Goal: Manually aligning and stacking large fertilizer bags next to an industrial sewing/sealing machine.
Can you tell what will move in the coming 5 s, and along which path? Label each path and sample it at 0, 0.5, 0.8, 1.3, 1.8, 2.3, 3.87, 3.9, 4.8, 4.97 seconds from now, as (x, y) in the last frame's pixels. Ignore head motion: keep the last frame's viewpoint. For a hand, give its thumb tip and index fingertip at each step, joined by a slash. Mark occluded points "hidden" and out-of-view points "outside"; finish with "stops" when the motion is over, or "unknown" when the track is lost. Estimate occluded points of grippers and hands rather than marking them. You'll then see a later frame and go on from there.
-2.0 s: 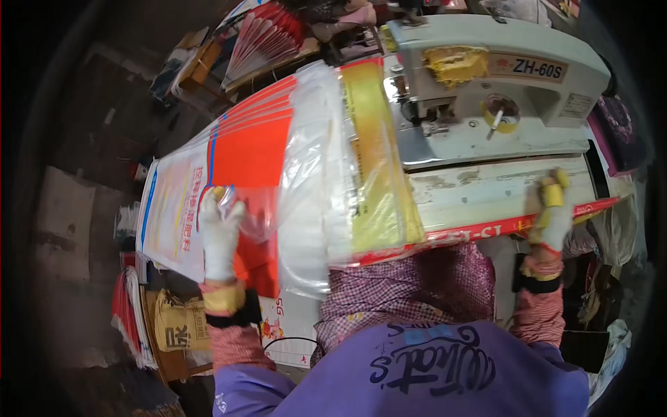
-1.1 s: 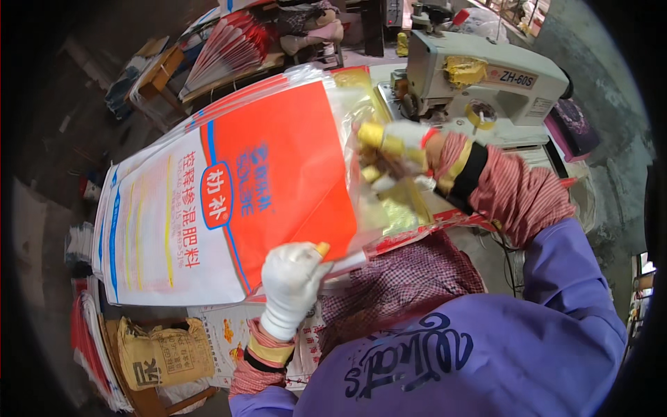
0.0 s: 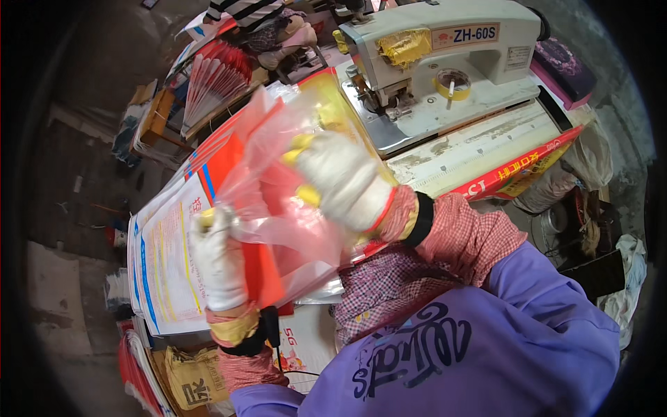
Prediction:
red and white fertilizer bag with clear liner: (221, 214) (218, 229) (216, 243) (216, 255) (232, 280) (211, 245) (269, 248) (269, 249) (269, 239) (286, 245)
left hand: (218, 218)/(216, 214) (153, 268)/(156, 270) (227, 292)/(216, 291) (285, 313)/(285, 306) (252, 187)/(255, 185) (178, 93)/(174, 94) (260, 51)/(244, 55) (261, 51)/(245, 55) (211, 46)/(202, 47) (262, 63)/(258, 65)
right hand: (302, 179)/(296, 162) (274, 154)/(274, 152) (265, 163)/(262, 179) (212, 165)/(220, 174) (224, 241)/(217, 229) (258, 278)/(242, 269) (411, 221)/(412, 200) (402, 211)/(405, 191) (345, 205)/(346, 189) (337, 221)/(340, 212)

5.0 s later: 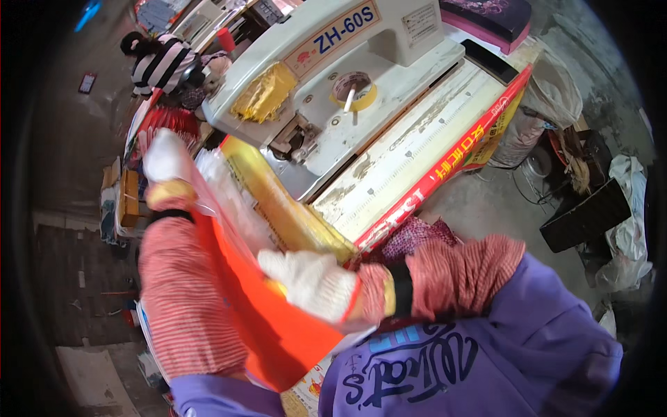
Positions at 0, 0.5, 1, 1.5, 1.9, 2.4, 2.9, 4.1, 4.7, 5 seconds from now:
red and white fertilizer bag with clear liner: (250, 308) (305, 293) (305, 290) (291, 285) (242, 231) (232, 184) (235, 210) (221, 229) (223, 262) (197, 212)
left hand: (177, 142)/(175, 144) (261, 154)/(263, 137) (270, 152)/(270, 144) (271, 162)/(274, 155) (209, 121)/(211, 113) (341, 216)/(340, 184) (261, 337)/(220, 322) (356, 328)/(342, 320) (373, 360)/(362, 358) (334, 317)/(328, 302)
right hand: (277, 281)/(278, 271) (409, 235)/(395, 238) (401, 245)/(405, 242) (408, 280)/(413, 259) (294, 188)/(301, 185) (295, 187)/(296, 185) (308, 198)/(303, 189) (295, 200)/(296, 193) (282, 213)/(287, 208) (277, 210)/(283, 207)

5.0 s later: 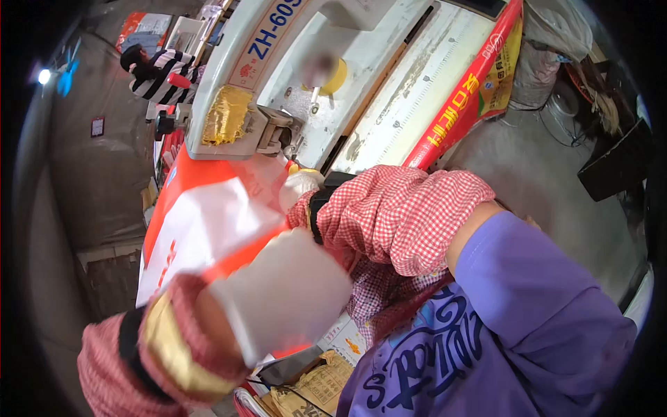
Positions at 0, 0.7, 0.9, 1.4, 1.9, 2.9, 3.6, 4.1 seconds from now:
red and white fertilizer bag with clear liner: (208, 229) (242, 248) (231, 232) (221, 248) (192, 224) (229, 251) (249, 251) (225, 280)
left hand: (320, 310)/(314, 297) (395, 324)/(391, 314) (366, 288)/(378, 277) (328, 316)/(329, 311) (264, 170)/(263, 175) (255, 307)/(255, 302) (269, 370)/(254, 376) (292, 314)/(285, 314)
right hand: (291, 202)/(297, 197) (290, 201)/(299, 198) (295, 197)/(305, 195) (310, 189)/(312, 181) (281, 202)/(281, 181) (310, 182)/(299, 176) (360, 192)/(358, 188) (319, 258)/(324, 244)

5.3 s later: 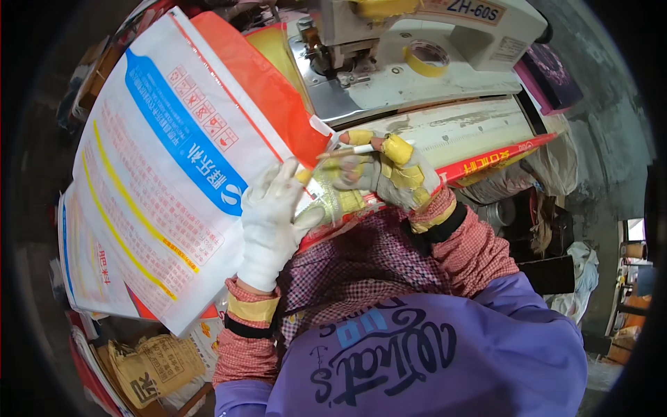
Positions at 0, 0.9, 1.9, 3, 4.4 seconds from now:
red and white fertilizer bag with clear liner: (182, 177) (183, 196) (178, 173) (149, 189) (148, 183)
white marker pen: (349, 151) (352, 155) (375, 145) (427, 64) (427, 64)
left hand: (319, 212)/(299, 180) (320, 207)/(306, 177) (319, 208)/(304, 177) (115, 296)/(111, 274) (217, 83)/(203, 104)
right hand: (368, 140)/(347, 134) (318, 171)/(330, 174) (345, 157)/(347, 155) (335, 146)/(330, 117) (205, 136)/(207, 126)

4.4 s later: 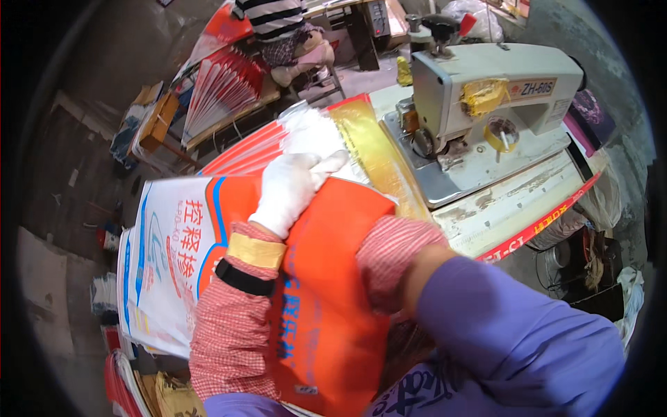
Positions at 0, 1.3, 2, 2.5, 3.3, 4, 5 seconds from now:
red and white fertilizer bag with clear liner: (245, 245) (247, 325) (279, 387) (290, 404) (305, 379) (316, 369) (328, 400)
red and white fertilizer bag with clear liner: (141, 292) (141, 292) (141, 292) (141, 292) (141, 292) (141, 292) (212, 291)
left hand: (331, 162)/(309, 177) (308, 388)/(300, 379) (371, 408)/(367, 406) (372, 412)/(373, 410) (378, 397)/(379, 395) (360, 396)/(361, 398) (307, 346)/(307, 340)
right hand: (298, 203)/(299, 193) (372, 201)/(358, 189) (392, 344)/(371, 340) (301, 355)/(300, 353) (332, 314)/(326, 312) (356, 356)/(348, 347) (335, 238)/(344, 256)

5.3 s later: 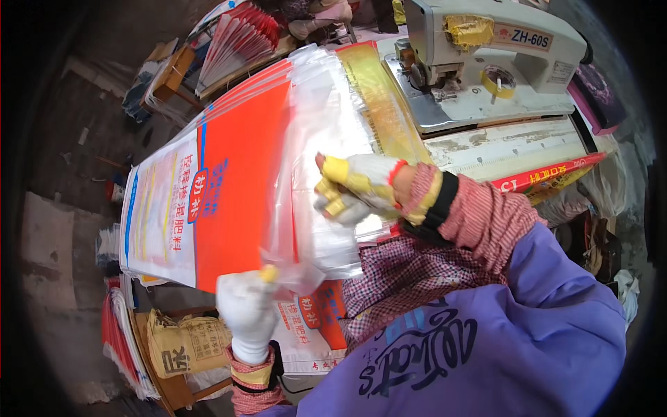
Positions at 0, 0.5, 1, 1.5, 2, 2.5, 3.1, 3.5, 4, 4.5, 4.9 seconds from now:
red and white fertilizer bag with clear liner: (203, 198) (204, 197) (214, 196) (209, 203) (214, 227) (214, 222) (238, 188) (239, 189) (253, 194) (249, 204) (320, 232)
left hand: (267, 283)/(269, 275) (284, 229)/(284, 221) (170, 144)/(178, 146) (136, 175)/(147, 173) (241, 109)/(243, 74) (202, 80)/(210, 65) outside outside outside outside (366, 73)/(363, 69)
right hand: (316, 155)/(325, 190) (294, 151)/(298, 151) (325, 105)/(326, 99) (262, 101)/(266, 100) (220, 146)/(219, 130) (222, 184)/(222, 173) (333, 280)/(316, 255) (429, 133)/(446, 112) (427, 147)/(409, 140) (381, 158)/(385, 155) (440, 199)/(435, 190)

